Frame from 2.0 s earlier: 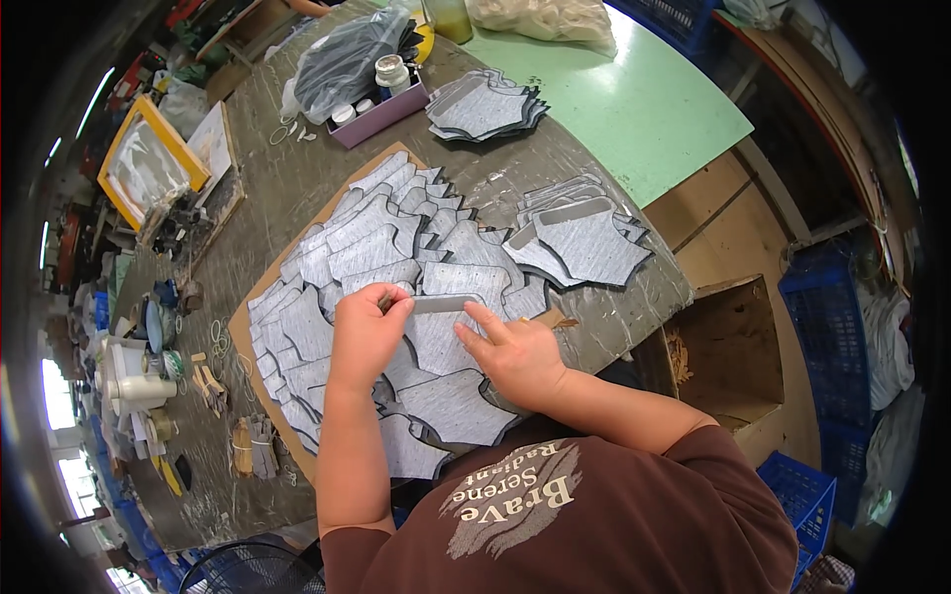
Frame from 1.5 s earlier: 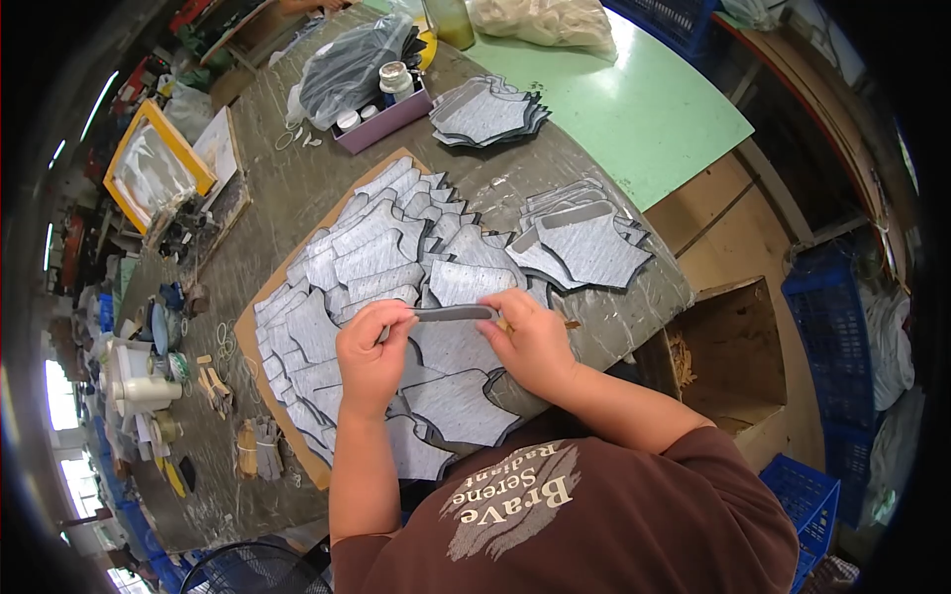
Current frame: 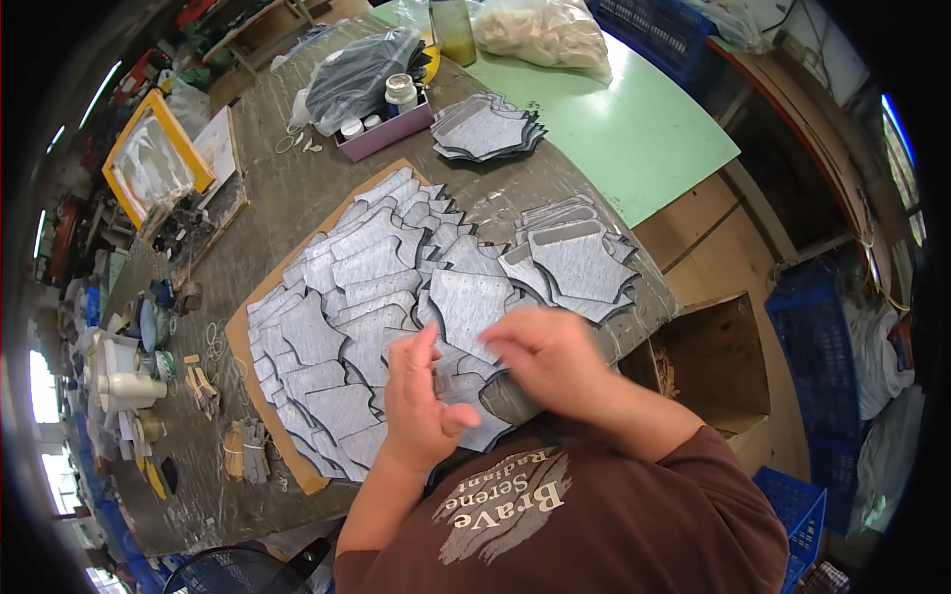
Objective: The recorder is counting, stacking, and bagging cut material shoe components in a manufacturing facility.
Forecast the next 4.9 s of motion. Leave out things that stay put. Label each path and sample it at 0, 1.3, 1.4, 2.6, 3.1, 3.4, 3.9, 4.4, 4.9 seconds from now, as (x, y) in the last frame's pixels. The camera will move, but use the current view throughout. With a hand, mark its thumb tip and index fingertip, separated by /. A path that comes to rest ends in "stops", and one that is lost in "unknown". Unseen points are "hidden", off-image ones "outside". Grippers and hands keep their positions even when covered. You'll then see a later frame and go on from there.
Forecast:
gray fabric shoe panel: (478, 416) (478, 416) (478, 416) (455, 416) (455, 416) (453, 419) (582, 275) stops
gray adhesive strip: hidden (439, 410) (444, 405) (447, 386) (445, 385) (447, 392) (566, 242) stops
gray adhesive strip: hidden hidden hidden hidden hidden hidden hidden (442, 408) (468, 422)
tan backing paper scraps: hidden (460, 409) (467, 410) hidden hidden hidden hidden hidden (492, 430)
left hand: (485, 419)/(427, 325) (406, 393)/(418, 345) (409, 388)/(419, 348) (413, 391)/(413, 391) (413, 392)/(410, 392) (409, 399)/(403, 399) (379, 397)/(394, 372) (487, 446)/(425, 352) (442, 397)/(439, 381)
right hand: (504, 341)/(497, 333) (438, 385)/(439, 392) (441, 382)/(442, 388) (492, 413)/(469, 401) (494, 414)/(471, 402) (484, 398)/(480, 380) (599, 230)/(611, 237) (445, 418)/(443, 412) (455, 395)/(458, 404)

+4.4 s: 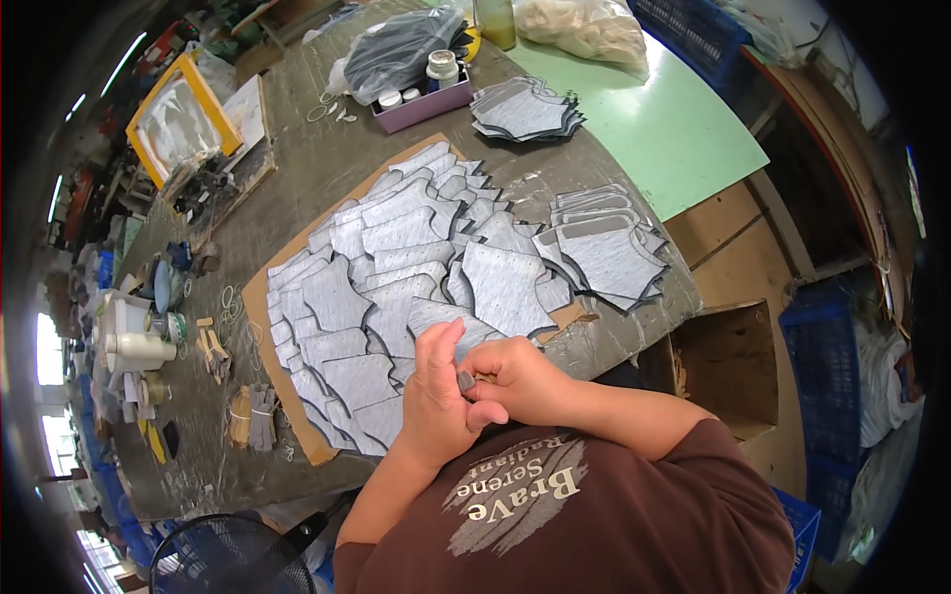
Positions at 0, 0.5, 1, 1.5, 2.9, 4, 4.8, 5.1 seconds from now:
gray fabric shoe panel: (461, 324) (461, 324) (452, 346) (462, 381) (466, 385) (602, 257) stops
gray fabric shoe panel: (504, 288) (504, 288) (504, 288) (504, 288) (504, 288) (492, 301) (460, 336) (460, 336)
gray adhesive strip: (465, 382) (490, 398) (437, 302) (434, 361) (455, 360) (595, 226) stops
tan backing paper scraps: hidden (512, 409) (531, 373) (545, 344) (542, 349) (621, 299) (475, 385) (481, 375)
left hand: (508, 423)/(452, 323) (465, 371)/(463, 355) (398, 320)/(397, 321) (392, 374)/(391, 374) (420, 377)/(417, 376) (457, 317)/(441, 304) (493, 437)/(435, 333) (474, 417)/(421, 327)
right hand: (466, 394)/(463, 387) (477, 371)/(480, 379) (481, 368)/(469, 329) (506, 392)/(471, 377) (506, 391)/(481, 373) (628, 246)/(607, 252) (459, 399)/(463, 401) (454, 389)/(453, 389)

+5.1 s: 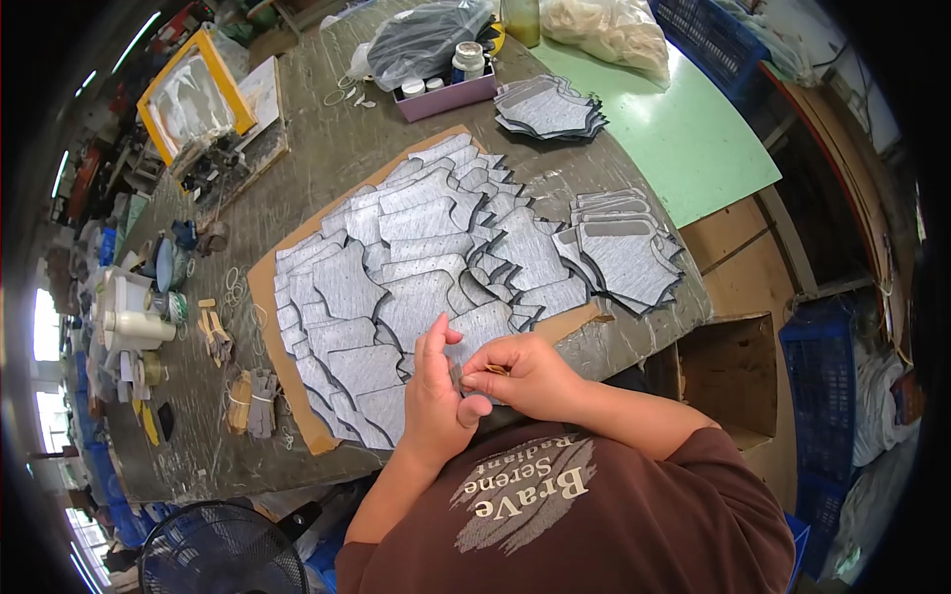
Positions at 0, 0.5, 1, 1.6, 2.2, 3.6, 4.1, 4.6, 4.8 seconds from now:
gray fabric shoe panel: (478, 330) (478, 330) (478, 330) (481, 351) (482, 353) (619, 265) stops
gray adhesive strip: hidden hidden (488, 371) (472, 323) (470, 323) (614, 235) stops
tan backing paper scraps: (496, 370) (497, 377) (520, 389) hidden hidden hidden hidden hidden hidden
left hand: (490, 412)/(437, 318) (512, 424)/(454, 321) (470, 372)/(468, 352) (439, 336)/(438, 337) (439, 331)/(436, 335) (441, 369)/(457, 327) (523, 423)/(457, 303) (510, 435)/(458, 311) (480, 435)/(463, 314)
right hand: (468, 383)/(467, 383) (473, 386)/(473, 383) (489, 361)/(493, 369) (512, 357)/(503, 336) (518, 356)/(499, 336) (656, 218)/(654, 211) (479, 381)/(476, 373) (475, 384)/(476, 381) (473, 385)/(476, 385)

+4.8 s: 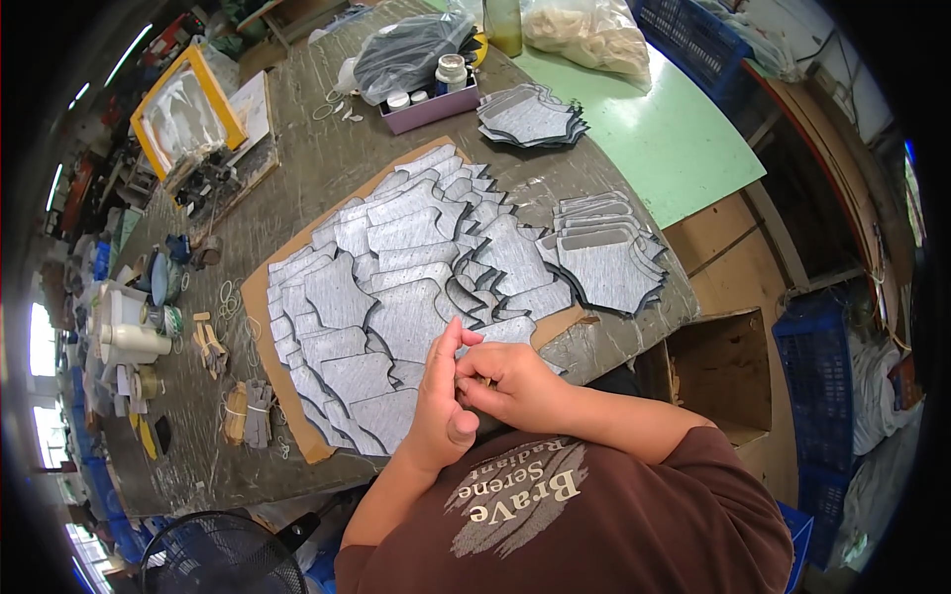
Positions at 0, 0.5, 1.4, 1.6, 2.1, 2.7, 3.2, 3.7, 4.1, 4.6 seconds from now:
gray fabric shoe panel: (505, 331) (505, 331) (505, 331) (505, 331) (517, 357) (499, 361) (607, 277) stops
gray fabric shoe panel: (430, 436) (430, 436) (430, 436) (430, 436) (430, 436) (430, 436) (430, 436) (415, 408) hidden hidden
gray adhesive strip: hidden (467, 388) (496, 337) (496, 336) (497, 334) (493, 332) (596, 240) (599, 248) stops
tan backing paper scraps: hidden (504, 396) (702, 352) hidden hidden hidden hidden hidden hidden hidden
left hand: (468, 436)/(451, 321) (434, 382)/(466, 334) (458, 348)/(456, 348) (458, 344)/(456, 346) unknown
right hand: (462, 389)/(465, 389) (476, 370)/(475, 377) (717, 364)/(722, 362) (733, 330)/(733, 328) (542, 391)/(532, 363) (520, 394)/(510, 349) (628, 251)/(625, 235) (453, 438)/(432, 427) (412, 425)/(409, 419) (414, 417)/(418, 421)

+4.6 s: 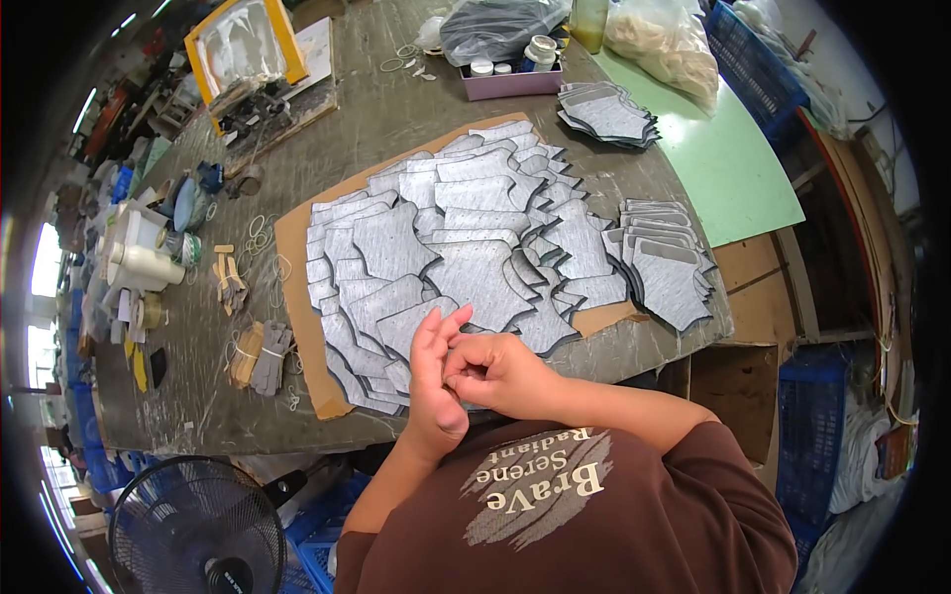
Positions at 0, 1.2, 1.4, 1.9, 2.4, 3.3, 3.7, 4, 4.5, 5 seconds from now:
gray fabric shoe panel: hidden hidden hidden (481, 377) (474, 381) (476, 383) (653, 275) (657, 282) stops
gray adhesive strip: hidden (489, 394) (492, 395) (453, 354) (458, 354) (470, 365) (647, 244) stops
gray adhesive strip: hidden hidden hidden hidden hidden hidden (449, 406) (453, 399) (459, 387) (467, 374)
left hand: (440, 421)/(430, 307) (466, 384)/(465, 367) (469, 387)/(465, 370) (417, 369)/(414, 366) (426, 368)/(425, 368) (428, 380)/(420, 385) (378, 378)/(441, 331) (465, 411)/(449, 297) (471, 428)/(422, 295) (432, 403)/(459, 299)
right hand: (453, 386)/(457, 390) (477, 374)/(476, 373) (478, 373)/(477, 373) (530, 347)/(528, 347) (515, 381)/(492, 360) (498, 377)/(496, 352) (670, 247)/(672, 235) (486, 364)/(483, 356) (468, 369)/(473, 370) (471, 363)/(472, 370)

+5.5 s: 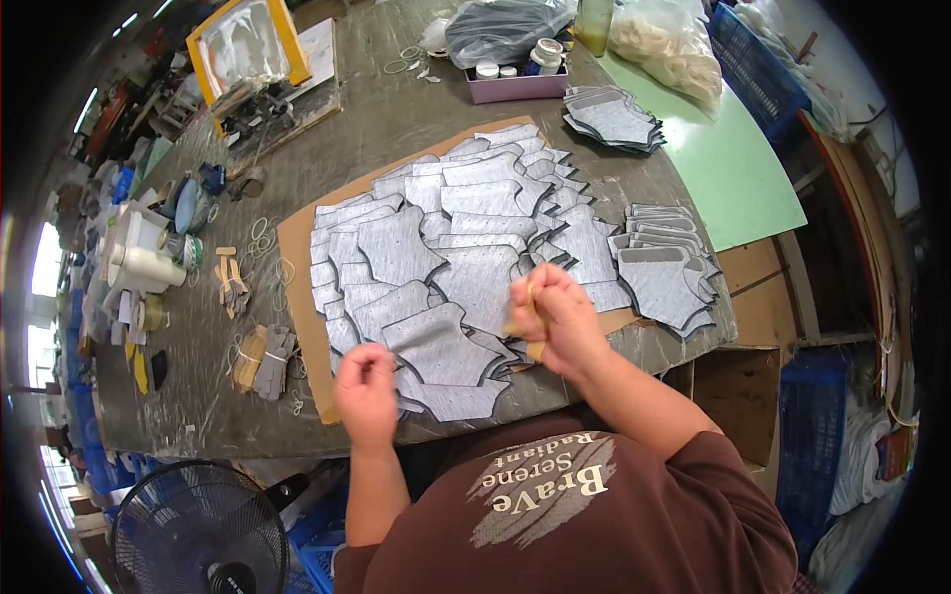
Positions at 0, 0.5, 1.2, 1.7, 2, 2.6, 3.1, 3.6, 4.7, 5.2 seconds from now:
gray fabric shoe panel: (443, 353) (438, 352) (438, 352) (441, 365) (570, 316) (666, 288) hidden hidden hidden hidden
gray adhesive strip: (421, 336) (428, 321) (428, 320) (430, 341) (555, 278) (659, 256) hidden hidden hidden hidden
stack of gray shoe panels: (664, 270) (664, 270) (664, 270) (664, 270) (664, 270) (664, 270) (648, 261) (680, 258) (625, 168) (582, 144)
left hand: (400, 358)/(394, 358) (393, 332)/(392, 330) (393, 330)/(392, 332) (380, 357)/(371, 351) (393, 352)/(370, 326) (558, 327)/(565, 251) (638, 267)/(644, 218) (651, 273)/(663, 218) (583, 103)/(569, 90) (603, 107)/(568, 111)
right hand: (519, 303)/(522, 302) (470, 354)/(456, 337) (480, 354)/(461, 336) (459, 354)/(458, 325) (587, 289)/(587, 273) (740, 349)/(765, 340) (638, 292)/(691, 253) (673, 292)/(748, 248) (658, 195)/(669, 171) (598, 163)/(616, 137)

